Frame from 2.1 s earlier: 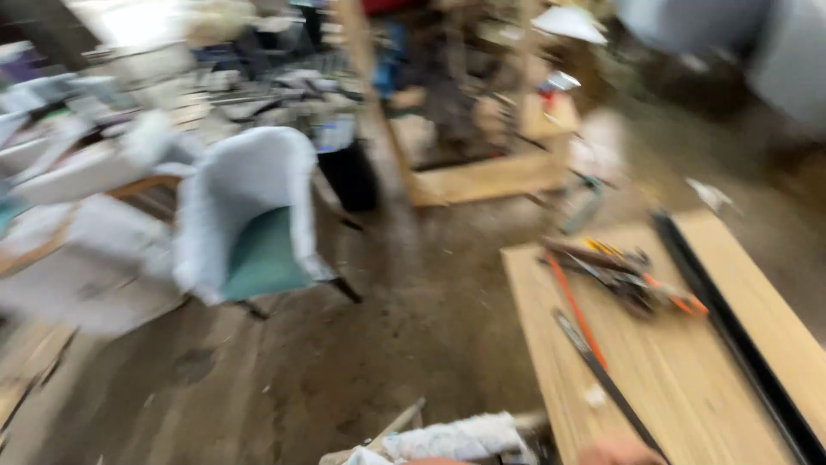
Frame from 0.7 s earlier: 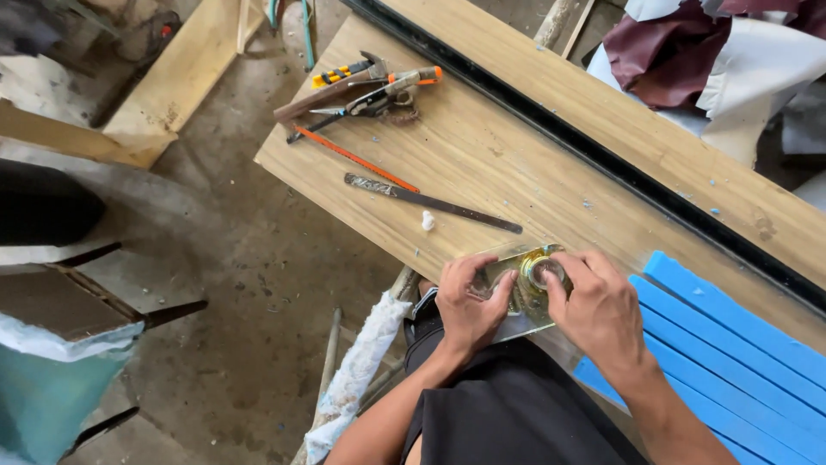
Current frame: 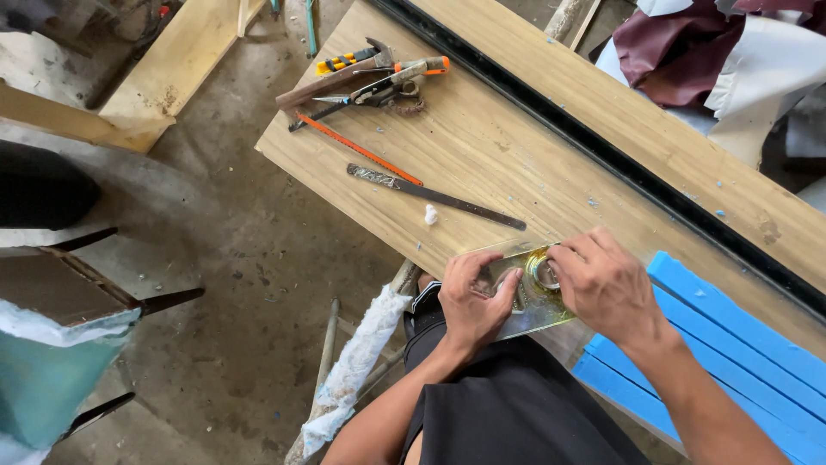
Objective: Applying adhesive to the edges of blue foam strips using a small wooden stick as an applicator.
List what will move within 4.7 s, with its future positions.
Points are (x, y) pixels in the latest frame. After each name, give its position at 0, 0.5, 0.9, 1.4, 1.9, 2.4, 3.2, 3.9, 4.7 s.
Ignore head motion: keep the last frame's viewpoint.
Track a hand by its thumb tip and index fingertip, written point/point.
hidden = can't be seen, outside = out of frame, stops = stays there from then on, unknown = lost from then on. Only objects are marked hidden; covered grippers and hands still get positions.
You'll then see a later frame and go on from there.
rectangular metal adhesive can: (519, 291) (520, 290) (524, 291) (532, 291) (543, 300) stops
small round metal cap: (547, 273) (548, 271) (553, 275) (630, 245) (655, 248) (573, 251) (434, 141) stops
left hand: (520, 269)/(502, 255) (517, 269)/(500, 256) (520, 270)/(501, 257) (521, 269)/(504, 258) (587, 304)/(591, 301) (572, 278)/(575, 286) (411, 163)/(414, 166) (550, 277)/(517, 284) (583, 292)/(578, 273)
right hand: (556, 257)/(557, 261) (561, 260)/(560, 264) (563, 264)/(566, 264) (634, 252)/(652, 253) (707, 276)/(711, 261) (614, 270)/(615, 274) (627, 323)/(626, 321) (610, 307)/(605, 306) (629, 326)/(623, 324)

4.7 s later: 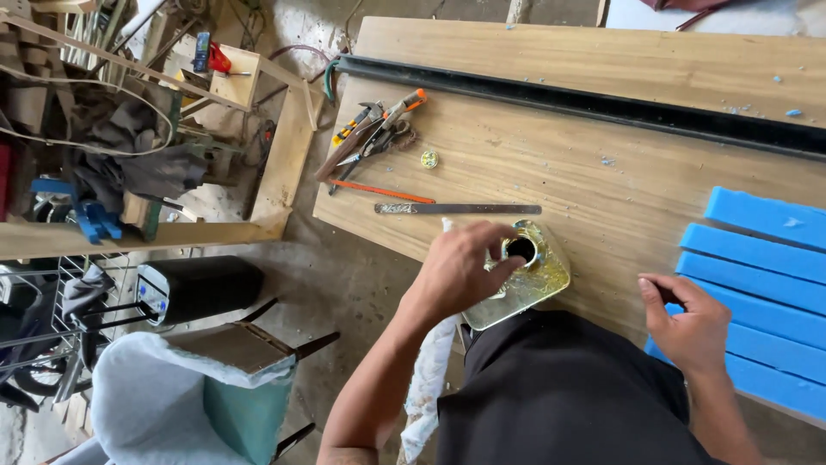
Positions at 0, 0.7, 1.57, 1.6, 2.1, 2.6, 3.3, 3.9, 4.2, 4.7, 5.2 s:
left hand: (519, 260)/(513, 243) (507, 262)/(503, 279) (447, 248)/(419, 206) (451, 245)/(422, 205) (466, 229)/(436, 198) (459, 221)/(442, 197) (458, 221)/(451, 203) (456, 222)/(454, 210) (456, 222)/(452, 210) (462, 218)/(455, 208) (462, 217)/(453, 208)
right hand: (648, 281)/(644, 280) (652, 288)/(647, 287) (500, 264)/(505, 265) (500, 264)/(506, 265) (503, 266)/(513, 267) (507, 282)/(515, 276) (503, 263)/(515, 266) (515, 273)/(534, 271) (518, 282)/(532, 282) (511, 268)/(514, 250) (504, 260)/(513, 259)

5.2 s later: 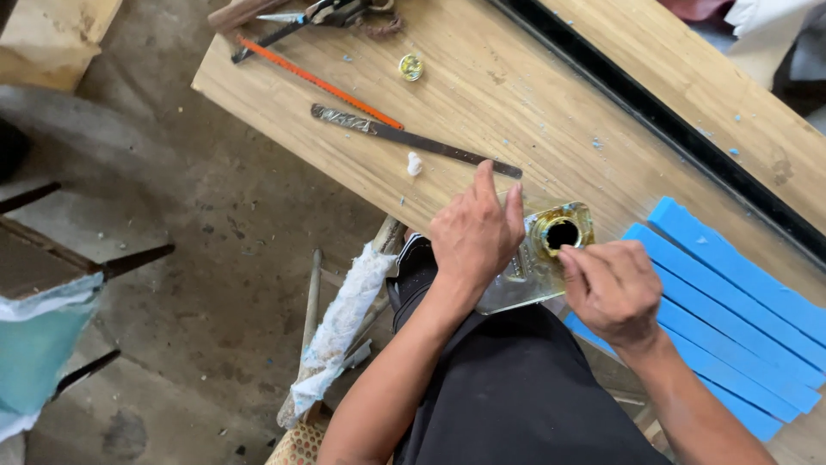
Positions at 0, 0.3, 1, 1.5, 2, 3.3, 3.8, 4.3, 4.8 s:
strand of dried yellow glue: hidden hidden hidden hidden (562, 265) (589, 273) (587, 277) (582, 280) (597, 291)
right hand: (559, 253)/(564, 252) (577, 276)/(632, 249) (555, 256)/(561, 258) (551, 260)/(557, 263) (576, 277)/(574, 284) (608, 269)/(599, 279) (602, 277)/(599, 281) (599, 263)/(594, 267) (613, 271)/(603, 280)

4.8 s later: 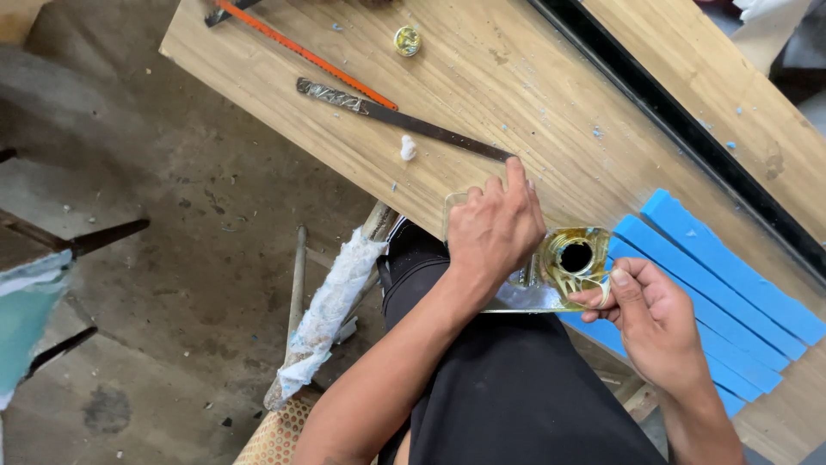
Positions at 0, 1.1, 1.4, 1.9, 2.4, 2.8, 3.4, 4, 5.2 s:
rectangular metal adhesive can: (545, 270) (550, 248) (543, 254) (552, 259) (563, 257) (559, 261) (553, 266) (561, 259) (557, 283)
strand of dried yellow glue: (599, 292) (616, 305) (613, 312) (608, 302) (581, 299) (578, 295) (584, 299) (589, 289) (595, 294)
left hand: (527, 183)/(507, 159) (580, 290)/(593, 256) (587, 297)/(593, 281) (577, 304)/(587, 293) (584, 305)/(581, 303) (578, 297)/(576, 296) (579, 298)/(582, 294) (588, 291)/(568, 295) (608, 346)/(580, 315)
right hand: (617, 273)/(606, 281) (640, 300)/(629, 308) (638, 316)/(628, 316) (630, 309)/(635, 291) (583, 287)/(580, 286) (581, 287)/(574, 286) (597, 308)/(593, 312) (606, 313)/(595, 311) (616, 287)/(616, 315)

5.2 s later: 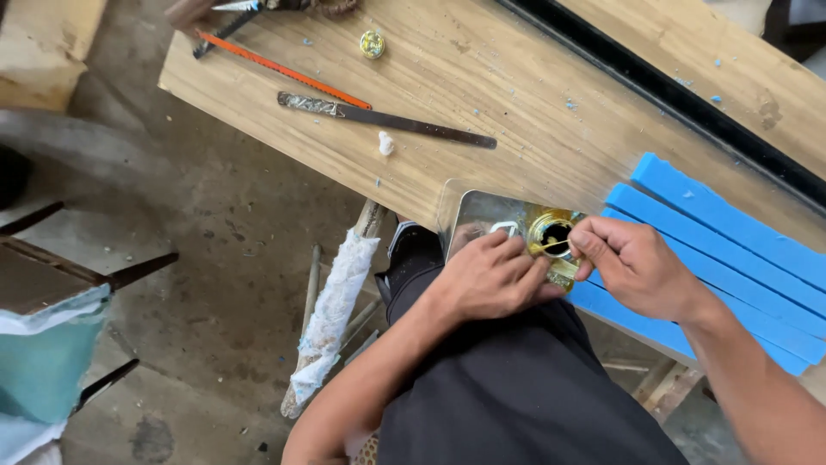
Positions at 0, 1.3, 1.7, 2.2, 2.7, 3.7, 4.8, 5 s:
rectangular metal adhesive can: (514, 235) (547, 248) (540, 247) (537, 244) (523, 251) (519, 255) (529, 247) (533, 248)
strand of dried yellow glue: (556, 244) (554, 269) (560, 272) (574, 292) hidden hidden (564, 265) (559, 260)
left hand: (572, 292)/(542, 265) (586, 274)/(559, 291) (583, 274)/(555, 285) (577, 285)/(551, 281) (569, 288)/(543, 288) (563, 291)/(540, 290) (565, 272)/(565, 275) (567, 273)/(563, 276)
right hand: (579, 236)/(585, 265) (577, 273)/(546, 274) (586, 284)/(574, 275) (595, 295)/(578, 284) (579, 290)/(594, 290) (573, 264)/(618, 278) (577, 292)/(566, 275) (571, 290)/(545, 267)

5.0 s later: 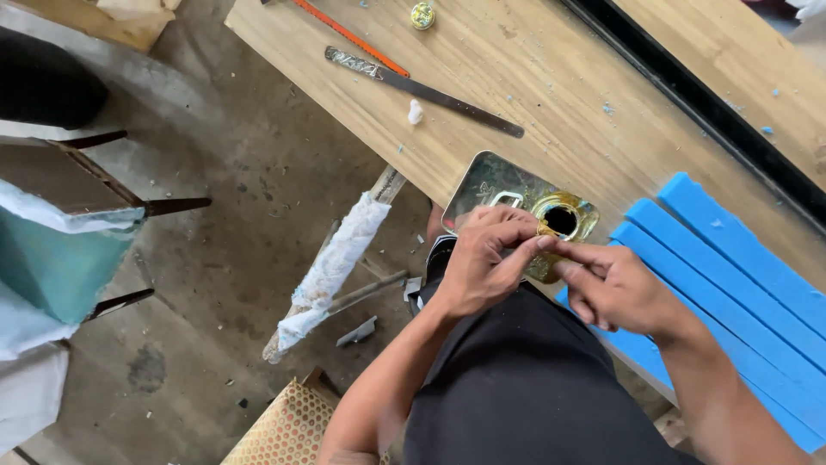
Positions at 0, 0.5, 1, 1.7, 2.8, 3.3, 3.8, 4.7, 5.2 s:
rectangular metal adhesive can: (520, 209) (520, 206) (518, 210) (519, 209) (539, 215) (522, 214) (544, 213) (523, 208) (532, 208)
strand of dried yellow glue: (546, 234) (554, 242) (556, 242) (610, 269) (552, 255) (585, 238) (591, 255) (587, 237) (587, 247)
left hand: (547, 238)/(545, 244) (553, 218)/(545, 234) (544, 258)/(557, 233) (591, 247)/(594, 228) (585, 248)/(589, 246) (584, 238)/(589, 239) (598, 253)/(605, 255) (572, 235)/(591, 212) (599, 256)/(579, 249)
right hand: (555, 270)/(535, 247) (559, 254)/(541, 255) (582, 261)/(557, 253) (644, 290)/(640, 288) (587, 233)/(584, 240) (603, 232)/(598, 245) (584, 246)/(594, 238) (590, 244)/(582, 255) (599, 257)/(590, 269)

